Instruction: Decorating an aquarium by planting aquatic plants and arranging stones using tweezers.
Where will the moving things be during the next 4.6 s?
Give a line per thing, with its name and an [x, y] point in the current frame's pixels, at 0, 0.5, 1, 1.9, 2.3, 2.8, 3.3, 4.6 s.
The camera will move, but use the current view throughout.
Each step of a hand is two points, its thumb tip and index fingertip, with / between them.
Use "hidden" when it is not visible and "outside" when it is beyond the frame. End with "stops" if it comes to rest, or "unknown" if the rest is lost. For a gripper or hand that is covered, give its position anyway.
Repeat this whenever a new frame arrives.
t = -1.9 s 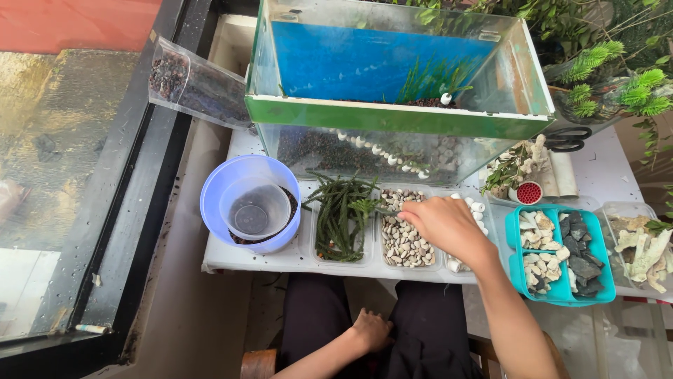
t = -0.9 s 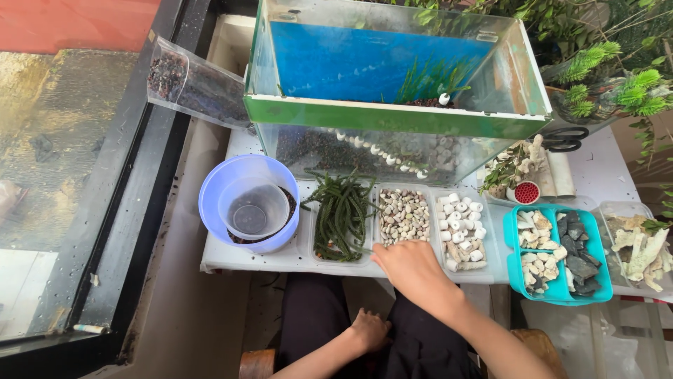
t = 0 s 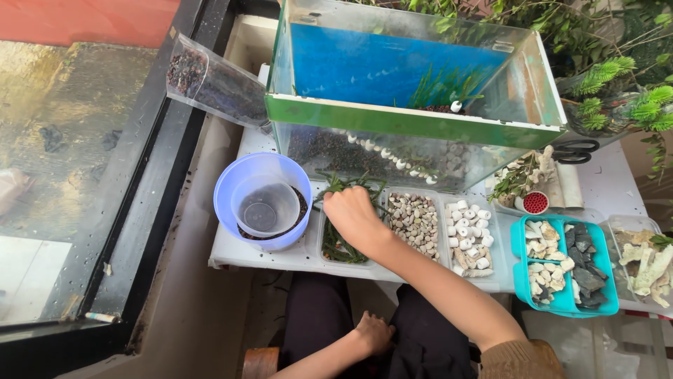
metal tweezers: [320, 200] [344, 207] [332, 192] [325, 200] [322, 204] [332, 220] [343, 238] [351, 167]
light green fern-like sprig: [335, 184] [335, 184] [335, 189] [358, 235] stops
right hand: [346, 207]/[337, 200] [356, 211]/[370, 218] [339, 195]/[350, 194] [382, 221]/[401, 228] [326, 207]/[349, 211] [335, 199]/[329, 208] [355, 238]/[379, 253] [362, 172]/[374, 177]

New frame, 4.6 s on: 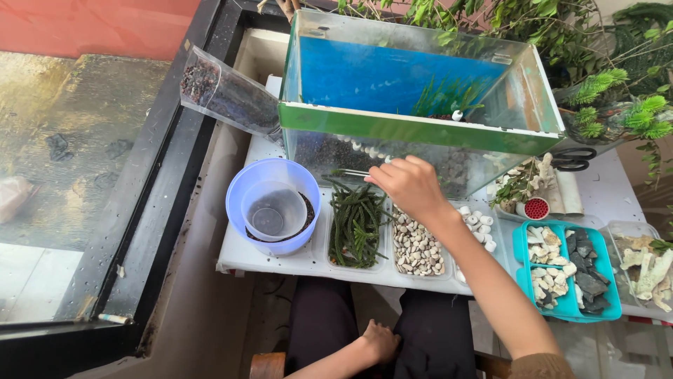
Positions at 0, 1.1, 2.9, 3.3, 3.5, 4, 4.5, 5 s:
metal tweezers: [356, 173] [374, 240] [453, 118] [446, 122] stops
right hand: [367, 177]/[379, 182] [385, 250]/[395, 243] [456, 109]/[468, 122] [446, 116]/[462, 124] [446, 117]/[460, 126] [450, 114]/[459, 127] [449, 117]/[461, 128] [449, 120]/[463, 130]

